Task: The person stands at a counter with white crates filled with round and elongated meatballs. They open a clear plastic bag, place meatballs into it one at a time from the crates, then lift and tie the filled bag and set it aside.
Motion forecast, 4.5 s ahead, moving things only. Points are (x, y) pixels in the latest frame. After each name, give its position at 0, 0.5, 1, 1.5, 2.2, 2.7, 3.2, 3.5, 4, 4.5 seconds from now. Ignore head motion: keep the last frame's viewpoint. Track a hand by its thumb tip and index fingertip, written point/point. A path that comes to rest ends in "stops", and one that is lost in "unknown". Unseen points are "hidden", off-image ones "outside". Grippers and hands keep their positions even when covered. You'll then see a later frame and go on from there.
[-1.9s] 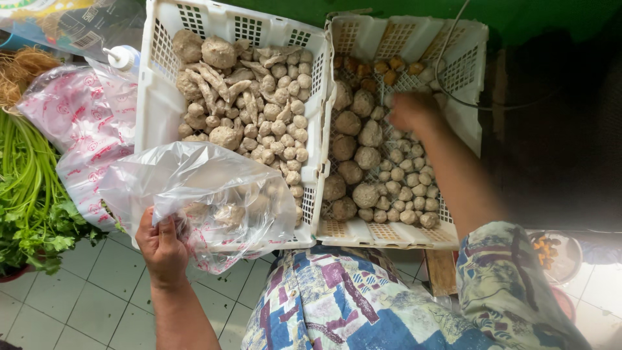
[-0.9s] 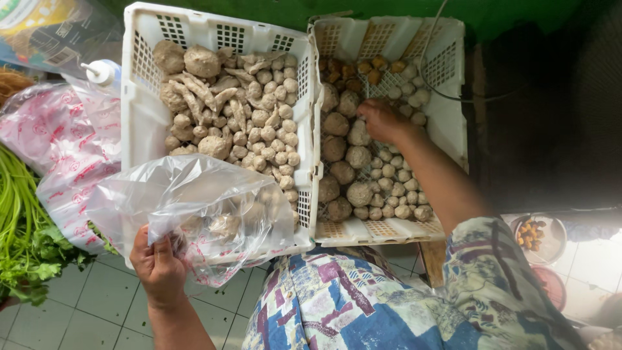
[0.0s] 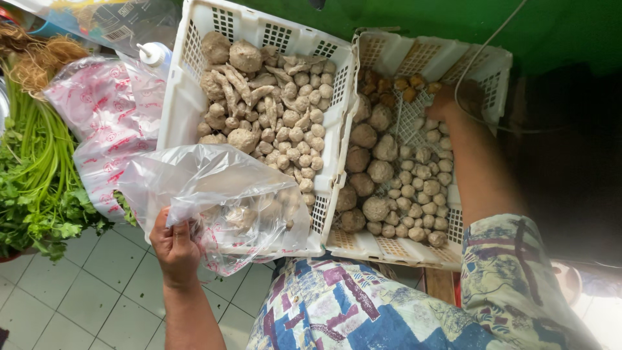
clear plastic bag: (216, 204) (216, 203) (225, 199) (225, 196) (228, 201) (228, 196) (255, 203) (261, 215) (243, 203) (252, 204)
left hand: (182, 214)/(190, 209) (188, 214)/(196, 208) (207, 208)/(216, 202) (222, 200)/(227, 200) (227, 210)/(227, 206) (247, 212)/(238, 209) (296, 236)/(309, 233) (243, 240)/(248, 247) (249, 215)/(223, 186) (246, 214)/(234, 194)
right hand: (423, 113)/(445, 100) (410, 156)/(412, 136) (397, 194)/(405, 178) (308, 212)/(308, 188) (306, 174)/(310, 159) (304, 193)/(306, 180) (271, 242)/(275, 220) (304, 237)/(297, 199) (296, 241)/(297, 217) (316, 143)/(316, 136)

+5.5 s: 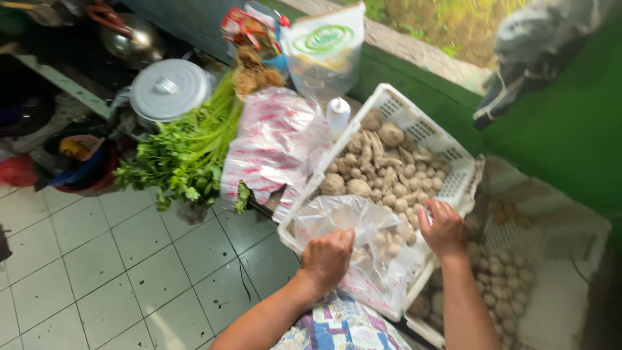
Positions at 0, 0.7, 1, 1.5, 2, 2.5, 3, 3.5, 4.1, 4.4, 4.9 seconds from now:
left hand: (347, 244)/(348, 238) (347, 241)/(346, 238) (347, 242)/(346, 239) (347, 246)/(346, 242) (348, 250)/(350, 239) (347, 253)/(350, 240) (345, 254)/(349, 240) (346, 261)/(351, 246) (345, 260)/(350, 245) (348, 259)/(352, 245) (354, 258)/(354, 248)
right hand: (419, 209)/(425, 204) (419, 205)/(425, 201) (419, 205)/(425, 201) (419, 208)/(426, 206) (429, 205)/(435, 198) (426, 173)/(430, 165) (401, 148)/(406, 132) (404, 150)/(405, 140) (420, 148)/(416, 140) (397, 165)/(397, 156) (425, 225)/(434, 210)

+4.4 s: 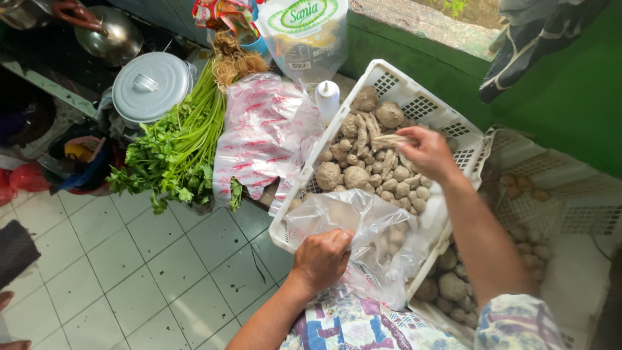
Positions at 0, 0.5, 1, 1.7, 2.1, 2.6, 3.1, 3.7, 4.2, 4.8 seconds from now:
elongated meatball: (389, 139) (390, 146) (390, 146) (390, 146) (390, 146) (390, 146) (390, 146) (390, 146) (390, 146) (388, 153)
elongated meatball: hidden hidden hidden hidden hidden hidden hidden (430, 145) (419, 152) (421, 153)
right hand: (396, 144)/(396, 133) (429, 209)/(438, 191) (375, 266)/(379, 250) (391, 271)/(400, 256) (414, 264)/(415, 250) (431, 143)/(425, 125) (440, 145)/(435, 140) (433, 146)/(432, 141) (421, 144)/(422, 138) (384, 157)/(382, 151)

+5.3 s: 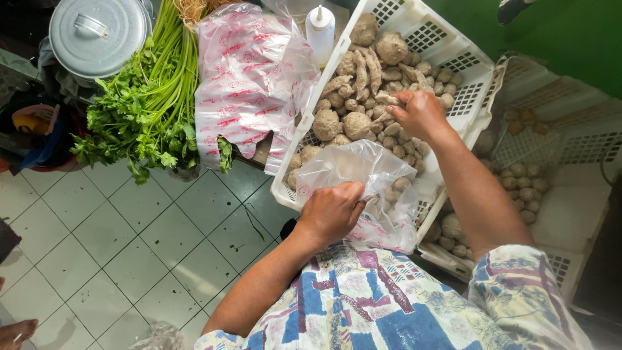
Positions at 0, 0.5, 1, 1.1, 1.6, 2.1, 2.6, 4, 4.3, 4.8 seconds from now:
left hand: (364, 203)/(356, 197) (363, 203)/(354, 198) (360, 202)/(353, 196) (359, 200)/(352, 195) (357, 200)/(353, 191) (360, 198)/(353, 194) (361, 199)/(352, 195) (352, 209)/(352, 199) (350, 206)/(349, 196) (346, 203)/(343, 198)
right hand: (386, 109)/(391, 99) (366, 72)/(375, 57) (350, 83)/(362, 71) (350, 77)/(360, 64) (343, 88)/(353, 79) (417, 91)/(416, 70) (387, 58)/(374, 31) (533, 185)/(545, 169) (500, 207)/(505, 187) (512, 173)/(507, 161)

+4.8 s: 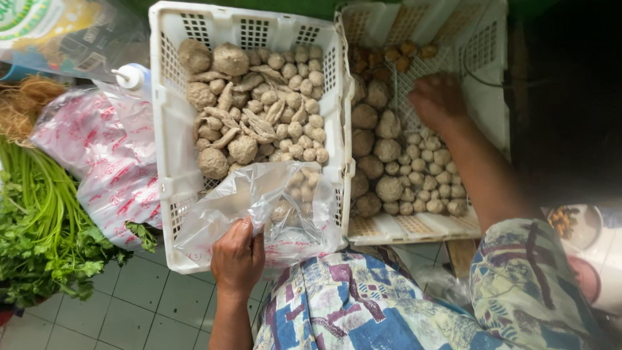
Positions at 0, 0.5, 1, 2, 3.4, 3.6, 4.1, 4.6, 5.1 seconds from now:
left hand: (260, 227)/(254, 223) (256, 223)/(251, 218) (257, 215)/(252, 213) (253, 211)/(248, 210) (250, 213)/(244, 217) stops
right hand: (423, 102)/(414, 93) (424, 107)/(421, 94) (426, 134)/(422, 120) (418, 111)/(424, 96) (389, 182)/(384, 160) (380, 178)/(375, 162) (388, 161)/(379, 147) (402, 158)/(393, 138) (429, 145)/(425, 138)

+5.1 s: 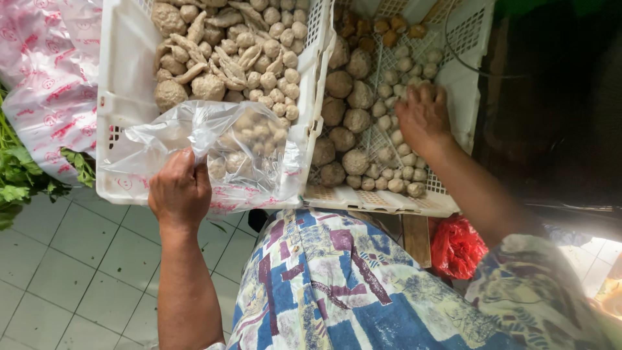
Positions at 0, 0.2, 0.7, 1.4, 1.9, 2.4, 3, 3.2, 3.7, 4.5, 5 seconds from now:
clear plastic bag: (207, 154) (205, 154) (213, 154) (210, 175) (134, 240) (128, 223) (227, 177) (243, 155) (261, 156) (123, 273) (126, 264)
left hand: (204, 156)/(197, 158) (203, 156)/(197, 158) (204, 155)/(197, 154) (202, 219)/(221, 220) (107, 272)/(121, 258) (127, 219)/(136, 203) (228, 176)/(237, 160) (235, 173)/(243, 157) (230, 225)/(231, 201) (102, 345)/(121, 328) (101, 336)/(122, 321)
right hand: (401, 127)/(398, 120) (376, 178)/(367, 176) (368, 187)/(362, 187) (274, 180)/(274, 166) (179, 253)/(175, 221) (192, 213)/(172, 197) (229, 188)/(202, 155) (243, 163)/(222, 118) (329, 158)/(342, 133) (227, 142)/(222, 125) (206, 156)/(198, 140)

